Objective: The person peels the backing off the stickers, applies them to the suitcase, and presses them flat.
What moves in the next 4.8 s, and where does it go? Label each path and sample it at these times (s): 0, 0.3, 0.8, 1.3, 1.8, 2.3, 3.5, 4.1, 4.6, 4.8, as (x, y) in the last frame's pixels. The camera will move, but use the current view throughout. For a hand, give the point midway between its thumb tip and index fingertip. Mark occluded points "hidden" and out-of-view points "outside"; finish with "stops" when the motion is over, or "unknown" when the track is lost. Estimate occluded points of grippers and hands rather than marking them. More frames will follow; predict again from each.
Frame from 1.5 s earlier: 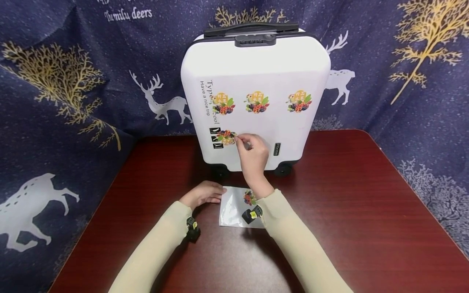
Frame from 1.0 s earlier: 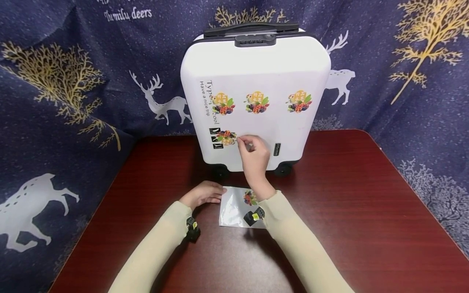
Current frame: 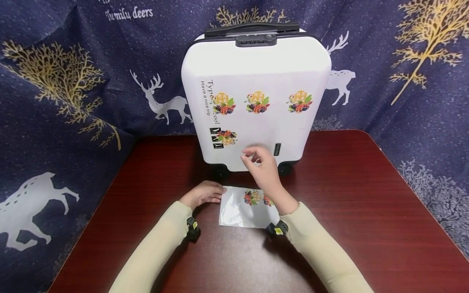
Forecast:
left hand: (225, 192) (224, 192) (224, 191) (224, 192) (224, 192) (224, 192) (228, 189) (238, 189) (239, 192) (239, 193)
right hand: (241, 155) (244, 164) (246, 177) (249, 186) (251, 191) stops

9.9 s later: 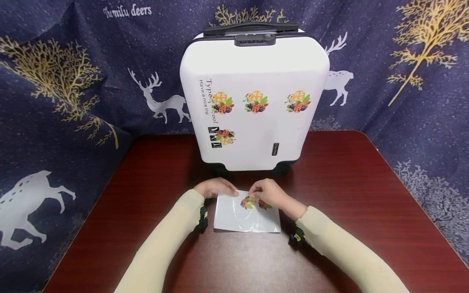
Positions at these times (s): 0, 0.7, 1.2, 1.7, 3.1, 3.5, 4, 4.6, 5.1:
colorful fruit sticker: (248, 202) (249, 202) (251, 202) (252, 202) (256, 200) (257, 199) (259, 193) (257, 182) (256, 171)
right hand: (250, 196) (252, 196) (254, 197) (255, 196) (260, 194) (261, 194) (264, 187) (264, 179) (264, 169)

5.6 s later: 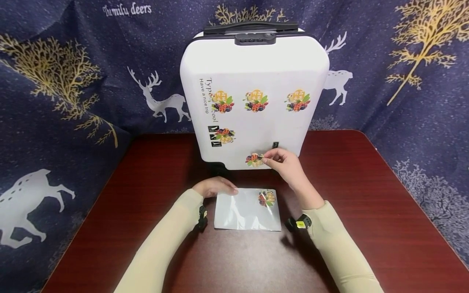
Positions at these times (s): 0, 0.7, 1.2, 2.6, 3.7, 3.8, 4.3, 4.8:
colorful fruit sticker: (255, 160) (256, 152) (257, 145) (255, 138) stops
right hand: (263, 159) (265, 152) (266, 144) (264, 139) stops

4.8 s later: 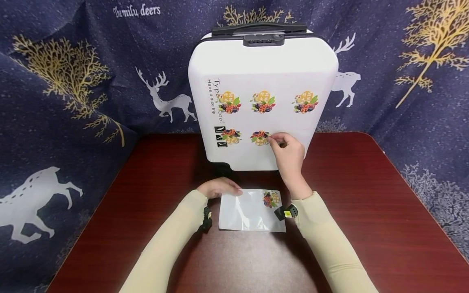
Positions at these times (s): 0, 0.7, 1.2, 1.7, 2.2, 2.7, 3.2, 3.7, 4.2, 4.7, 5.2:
right hand: (269, 137) (270, 137) (271, 140) (271, 150) (272, 166) (270, 181) (269, 190) (269, 191) stops

